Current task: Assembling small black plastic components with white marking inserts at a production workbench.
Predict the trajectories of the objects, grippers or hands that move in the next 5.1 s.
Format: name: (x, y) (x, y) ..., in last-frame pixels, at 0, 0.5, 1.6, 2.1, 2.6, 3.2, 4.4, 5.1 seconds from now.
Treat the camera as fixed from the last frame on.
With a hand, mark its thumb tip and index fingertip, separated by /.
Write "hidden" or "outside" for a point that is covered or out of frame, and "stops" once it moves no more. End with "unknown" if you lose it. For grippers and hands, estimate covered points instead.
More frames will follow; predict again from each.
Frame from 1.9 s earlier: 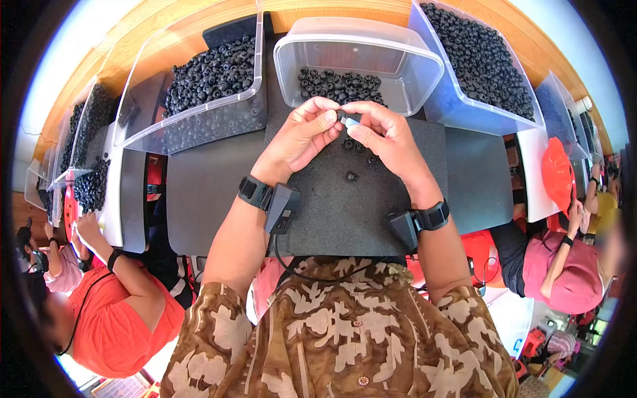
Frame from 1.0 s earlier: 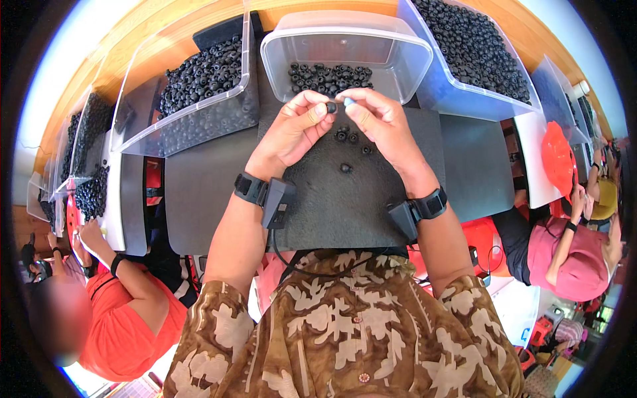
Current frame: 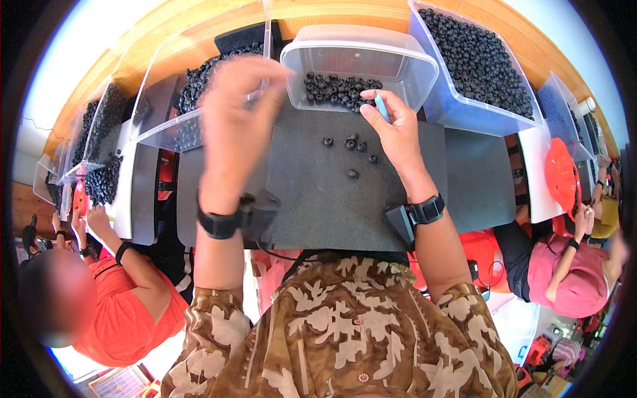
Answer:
light blue stick tool: (382, 107) (377, 99) (346, 121) (346, 123) (345, 124) (345, 124) (387, 103) (381, 107)
small black plastic cap: (327, 141) (340, 125) (335, 114) (336, 116) (336, 117) hidden hidden hidden
left hand: (279, 85)/(279, 74) (338, 127)/(342, 121) (324, 115)/(329, 106) stops
right hand: (364, 109)/(366, 98) (368, 106)/(367, 95) (347, 128)/(342, 108) (345, 130)/(341, 110) (346, 130)/(340, 111) (344, 131)/(340, 119) (368, 105)/(370, 91) (364, 109)/(364, 97)

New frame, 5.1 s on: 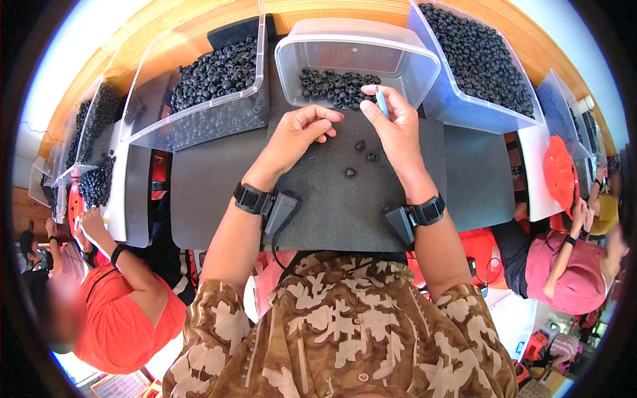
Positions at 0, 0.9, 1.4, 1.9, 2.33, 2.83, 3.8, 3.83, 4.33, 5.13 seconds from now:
light blue stick tool: (382, 103) (363, 121) (360, 123) (355, 115) (343, 123) (344, 124) (356, 121) (358, 120) (379, 104) (374, 101)
small black plastic cap: (350, 172) (350, 172) (350, 172) (350, 172) (350, 172) (350, 172) (350, 172) (350, 172) (350, 172) (334, 113)
left hand: (331, 125)/(338, 119) (329, 123)/(329, 113) (334, 127)/(330, 107) (323, 116)/(330, 110) (318, 112)/(326, 106) (318, 114)/(325, 110) (328, 121)/(330, 121) (328, 121)/(329, 121) (265, 78)/(261, 65) (325, 112)/(334, 103)
right hand: (364, 106)/(364, 93) (342, 128)/(348, 120) (342, 132)/(344, 118) (353, 121)/(352, 110) (343, 131)/(337, 108) (343, 131)/(337, 110) (340, 128)/(338, 109) (341, 125)/(340, 107) (359, 107)/(360, 93) (363, 108)/(360, 91)

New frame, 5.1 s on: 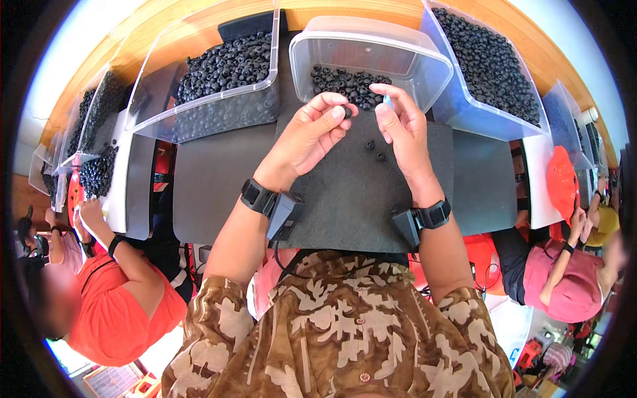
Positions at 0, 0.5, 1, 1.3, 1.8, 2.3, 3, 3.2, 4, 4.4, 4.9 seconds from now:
light blue stick tool: (387, 101) (366, 113) (364, 123) (364, 123) (359, 123) (373, 117) (405, 97) (405, 96) (360, 118) (361, 125) (359, 125)
small black plastic cap: (346, 111) (346, 107) (348, 112) (348, 112) (348, 117) (353, 123) hidden hidden hidden hidden hidden
small black plastic cap: (369, 145) (369, 145) (369, 145) (369, 145) (369, 145) (369, 145) (368, 145) (367, 145) (343, 112) stops
left hand: (338, 109)/(347, 102) (332, 105)/(343, 98) (336, 107)/(343, 105) (336, 108)/(342, 107) (337, 113)/(340, 110) (345, 120)/(347, 121) (367, 151)/(370, 138) (368, 153)/(372, 144) (331, 110)/(339, 104) stops
right hand: (376, 108)/(373, 91) (363, 120)/(358, 101) (355, 129)/(354, 105) (355, 129)/(355, 107) (356, 129)/(353, 113) (357, 121)/(356, 100) (388, 98)/(393, 82) (391, 97)/(395, 83) (359, 122)/(353, 106) (353, 131)/(350, 107) (353, 132)/(349, 110)

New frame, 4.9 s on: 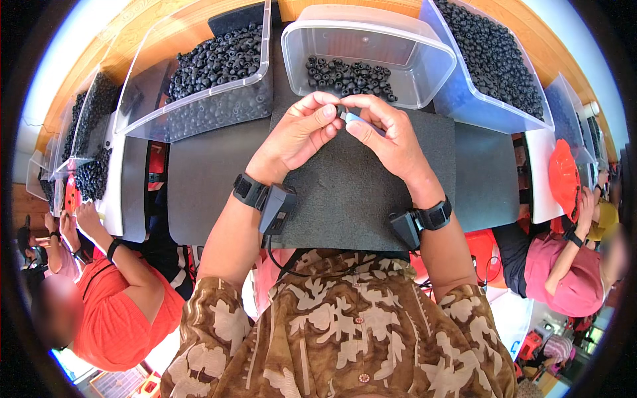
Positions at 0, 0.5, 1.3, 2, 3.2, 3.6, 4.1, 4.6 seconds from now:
light blue stick tool: (356, 119) (357, 113) (379, 103) (376, 115) (385, 107) (358, 116) stops
small black plastic cap: (340, 110) (346, 119) (346, 116) (351, 120) (349, 113) (342, 105) stops
left hand: (328, 108)/(335, 101) (334, 113)/(339, 108) (335, 113)/(340, 111) (340, 117)/(346, 116) (338, 111)/(346, 108) (329, 102)/(338, 99) stops
right hand: (349, 127)/(345, 103) (354, 119)/(347, 109) (359, 114)/(357, 94) (352, 123)/(359, 119) (372, 106)/(367, 104) (357, 122)/(356, 109) (354, 126)/(352, 105) (354, 126)/(351, 106)

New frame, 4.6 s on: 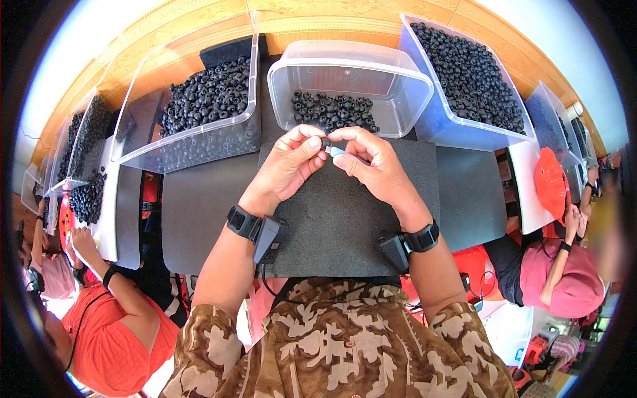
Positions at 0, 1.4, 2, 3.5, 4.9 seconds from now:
light blue stick tool: (338, 152) (338, 148) (367, 129) (356, 131) (339, 153)
small black plastic cap: (363, 183) (363, 183) (363, 183) (325, 141) (324, 143)
left hand: (314, 139)/(320, 135) (315, 144)/(318, 142) (319, 149)/(325, 147) (313, 139)/(325, 132) (312, 144)/(317, 133)
right hand: (336, 159)/(333, 140) (335, 157)/(329, 144) (348, 136)/(350, 126) (357, 133)/(349, 125) (334, 159)/(331, 136)

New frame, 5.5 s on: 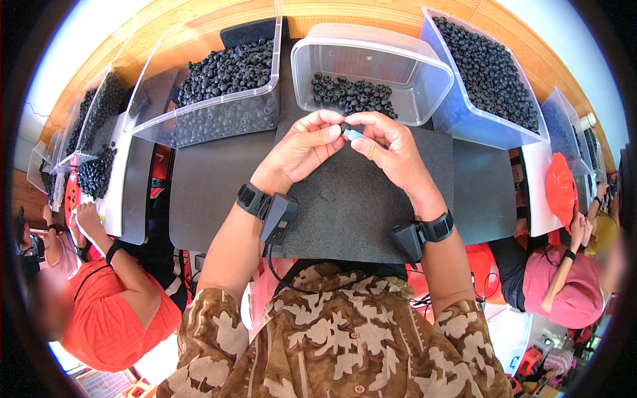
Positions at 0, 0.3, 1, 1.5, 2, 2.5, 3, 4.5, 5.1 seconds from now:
light blue stick tool: (354, 135) (363, 123) (386, 134) (401, 124) (401, 121) (398, 120) (399, 118) (380, 130) (363, 126)
small black plastic cap: (344, 127) (346, 128) (356, 138) hidden hidden hidden hidden hidden hidden
handful of black plastic caps: hidden hidden (330, 93) (330, 93) (345, 95) (347, 115) (337, 137) hidden (341, 141)
small black plastic cap: hidden hidden hidden hidden hidden hidden (320, 130) (349, 131) (333, 121)
left hand: (332, 129)/(337, 117) (335, 130)/(340, 119) (350, 136)/(351, 132) (248, 47)/(250, 33) (353, 99)/(346, 71) (352, 126)/(358, 108) (323, 138)/(329, 126) (347, 135)/(351, 127) (325, 124)/(329, 113)
right hand: (354, 142)/(349, 122) (360, 130)/(353, 117) (363, 130)/(362, 136) (385, 107)/(381, 105) (391, 102)/(385, 98) (392, 100)/(384, 99) (392, 101)/(384, 100) (354, 138)/(360, 135) (362, 131)/(354, 125)

